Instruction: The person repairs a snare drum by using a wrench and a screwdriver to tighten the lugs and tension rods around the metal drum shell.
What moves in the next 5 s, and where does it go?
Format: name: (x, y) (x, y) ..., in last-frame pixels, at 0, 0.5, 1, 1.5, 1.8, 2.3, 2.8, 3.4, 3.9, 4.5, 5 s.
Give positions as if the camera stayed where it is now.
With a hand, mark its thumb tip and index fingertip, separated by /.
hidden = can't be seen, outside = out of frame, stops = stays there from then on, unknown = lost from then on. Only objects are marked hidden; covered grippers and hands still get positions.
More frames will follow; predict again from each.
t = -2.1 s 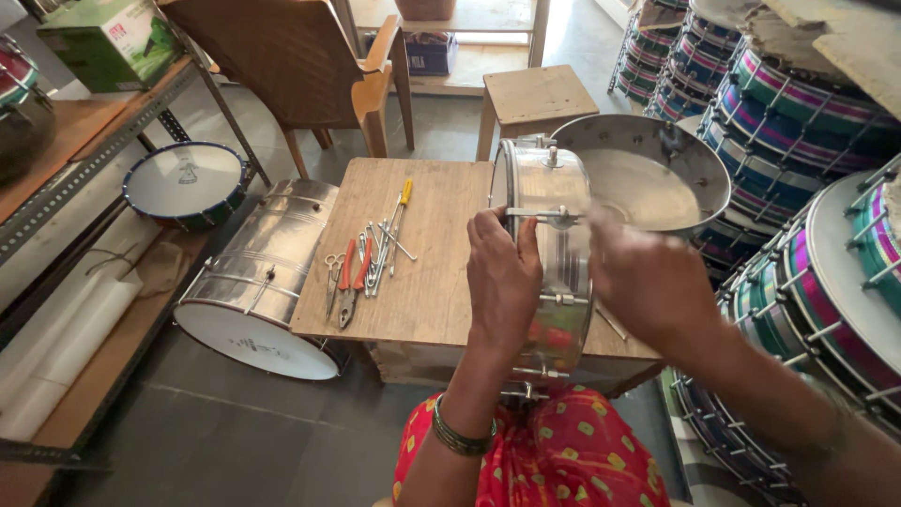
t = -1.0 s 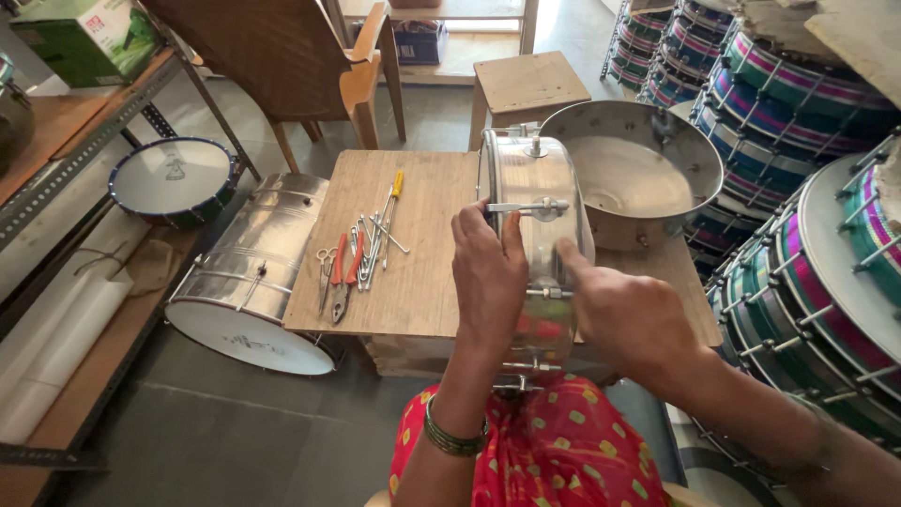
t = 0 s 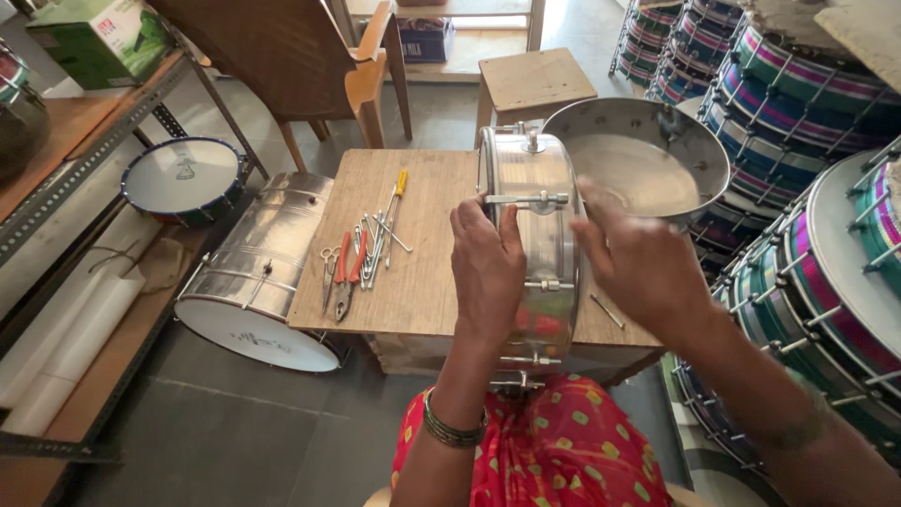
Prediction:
silver metal snare drum: (532, 251) (533, 251) (536, 248) (528, 248) (529, 249) (536, 252) (509, 241) (523, 230) (508, 244) (531, 265) (541, 261)
steel wrench: hidden hidden (614, 206) hidden hidden hidden hidden hidden hidden (645, 282) (608, 256)
steel tension rod: (524, 199) (530, 198) (546, 201) (571, 195) (556, 181) (575, 154) (589, 232) (599, 287) stops
steel tension rod: (546, 284) (546, 284) (546, 284) (546, 284) (546, 284) (546, 284) (546, 284) (526, 236) (510, 257) (552, 263) (572, 266)
left hand: (512, 207)/(484, 201) (516, 210)/(483, 198) (508, 210)/(491, 191) (495, 209)/(503, 189) (499, 220)/(518, 194) (505, 216)/(509, 204) (506, 225)/(493, 235) (550, 266)/(514, 247) (518, 279)/(488, 264) (542, 275)/(525, 265) (565, 280)/(552, 271)
right hand: (575, 226)/(584, 182) (564, 213)/(562, 192) (577, 210)/(571, 194) (603, 204)/(600, 190) (570, 177)/(565, 157) (575, 168)/(569, 138) (615, 274)/(621, 265) (607, 289)/(606, 271) (580, 309)/(581, 304) (683, 200)/(679, 184) (649, 164)/(637, 158)

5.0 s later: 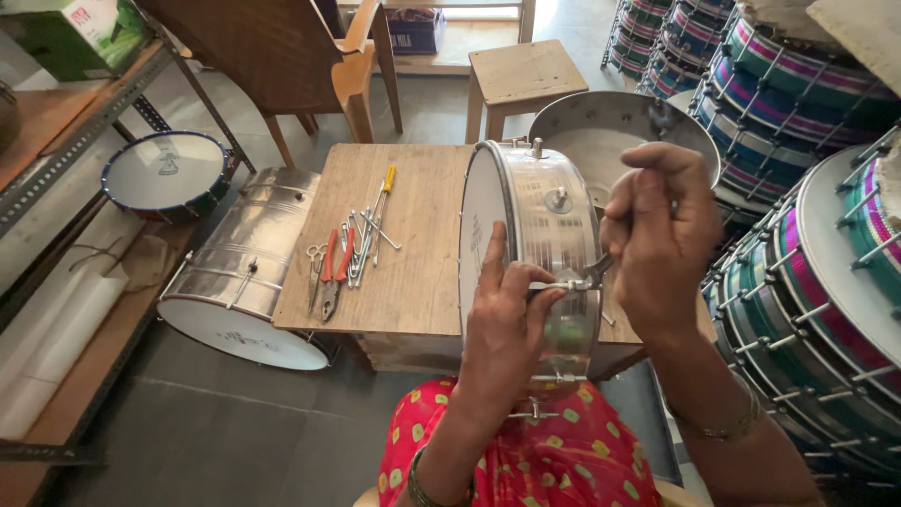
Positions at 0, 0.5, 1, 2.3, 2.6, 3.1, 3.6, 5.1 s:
silver metal snare drum: (532, 268) (520, 257) (516, 249) (514, 248) (510, 248) (520, 256) (523, 266) (520, 249)
steel wrench: (601, 265) (584, 243) (572, 233) (566, 203) (583, 214) (565, 245) (624, 220) (574, 197)
steel tension rod: (560, 284) (530, 255) (514, 236) (517, 224) (513, 208) (538, 235) (555, 259) (520, 219)
left hand: (557, 289)/(543, 279) (548, 269)/(534, 260) (549, 262)/(532, 254) (541, 242)/(526, 234) (536, 233)/(522, 221) (534, 231)/(520, 221) (536, 236)/(519, 224) (529, 231)/(514, 221)
right hand: (645, 169)/(633, 162) (604, 137)/(592, 130) (579, 129)/(566, 126) (551, 134)/(560, 138) (579, 202)/(598, 187) (571, 298)/(583, 306) (658, 194)/(659, 176) (594, 142)/(586, 134)

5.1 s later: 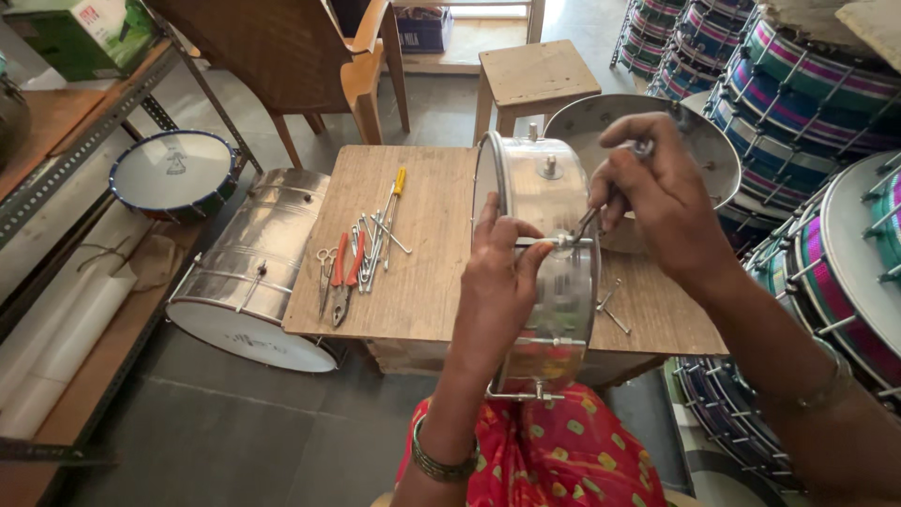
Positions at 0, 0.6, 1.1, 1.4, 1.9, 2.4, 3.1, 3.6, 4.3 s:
steel wrench: (597, 208) (578, 272) (599, 211) (587, 242) (632, 201) (583, 242) (595, 204) (573, 267) (585, 204)
right hand: (620, 152)/(610, 143) (577, 340)/(583, 335) (607, 151)/(596, 141) (585, 247)/(589, 241) (662, 163)/(660, 148) (591, 238)/(590, 252) (606, 142)/(595, 137) (552, 341)/(558, 327) (585, 135)/(573, 140)

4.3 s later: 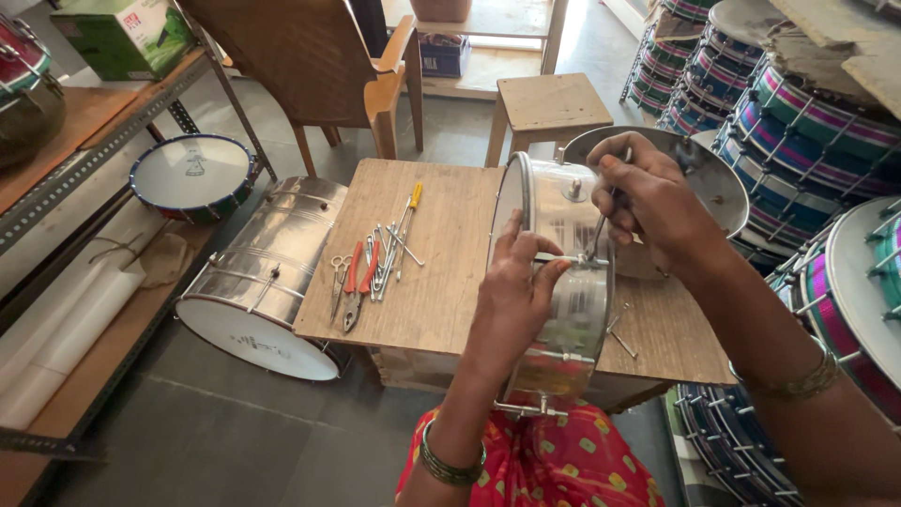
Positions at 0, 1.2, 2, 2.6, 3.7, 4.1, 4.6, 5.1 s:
steel tension rod: (572, 259) (555, 253) (555, 251) (537, 244) (534, 246) (544, 248) (564, 245) (559, 242)
left hand: (568, 260)/(553, 247) (557, 256)/(548, 247) (552, 255)/(543, 243) (539, 248)/(528, 238) (526, 248)/(510, 240) (546, 247)/(532, 234) (569, 248)/(522, 232) (562, 246)/(517, 230)
right hand: (605, 158)/(594, 162) (585, 265)/(586, 252) (595, 273)/(590, 242) (585, 279)/(575, 234) (563, 311)/(563, 252) (582, 257)/(576, 237) (598, 266)/(614, 256) (593, 261)/(602, 238)

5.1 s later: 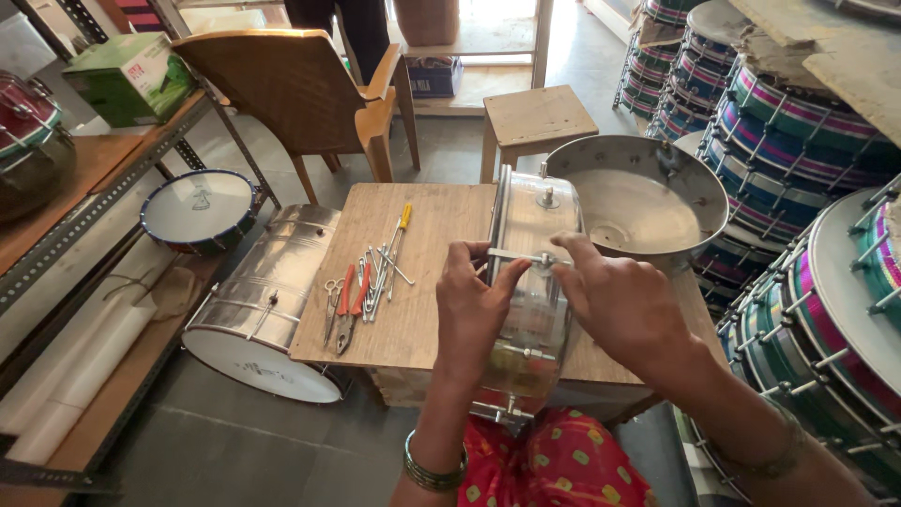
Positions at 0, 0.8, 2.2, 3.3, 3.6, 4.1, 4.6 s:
left hand: (527, 261)/(485, 247) (526, 259)/(484, 245) (521, 253)/(480, 245) (515, 254)/(479, 247) (515, 254)/(478, 249) (517, 260)/(477, 244) (495, 253)/(467, 250)
right hand: (558, 273)/(567, 250) (553, 264)/(564, 253) (558, 312)/(556, 259) (550, 321)/(553, 263) (555, 307)/(562, 251) (549, 272)/(555, 254) (545, 271)/(545, 249)

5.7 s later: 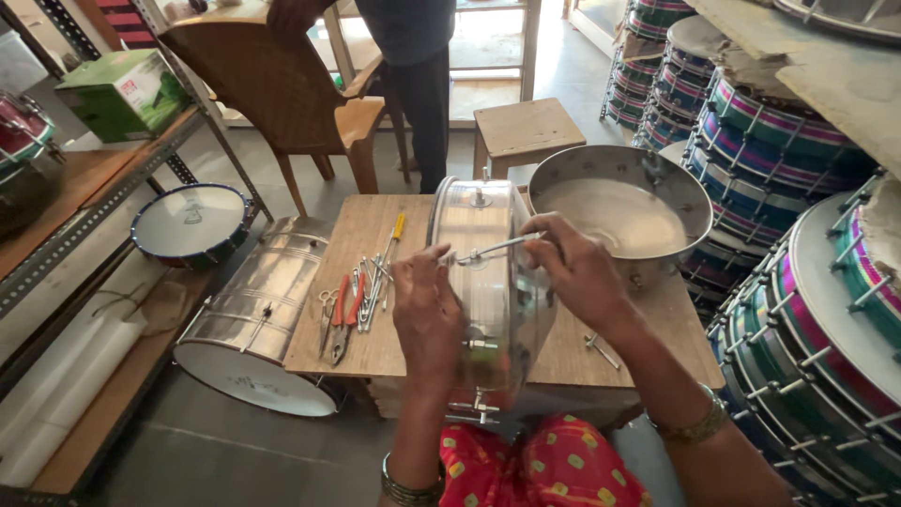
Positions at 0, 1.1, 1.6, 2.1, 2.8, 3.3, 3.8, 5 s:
silver metal snare drum: (487, 293) (508, 293) (494, 293) (498, 287) (492, 327) (492, 316) (492, 307) (505, 284)
steel wrench: hidden (620, 312) (615, 339) (611, 359) (600, 330) (586, 291) (534, 271) (526, 285)
steel tension rod: (500, 245) (571, 245) hidden hidden (607, 333) stops
steel tension rod: (480, 344) (480, 344) (480, 344) (497, 359) (480, 352) (482, 306) (473, 306) (497, 253)
left hand: (443, 266)/(445, 249) (472, 281)/(472, 265) (455, 287)/(456, 282) (525, 365)/(495, 342) (501, 338)/(473, 329) (489, 309)/(473, 301) (504, 309)/(488, 298) (501, 261)/(490, 255)
right hand: (531, 242)/(528, 229) (584, 247)/(588, 235) (605, 318)/(608, 314) (600, 311)/(600, 292) (571, 358)/(567, 326) (620, 224)/(614, 226) (521, 209)/(514, 205) (516, 352)/(507, 325)

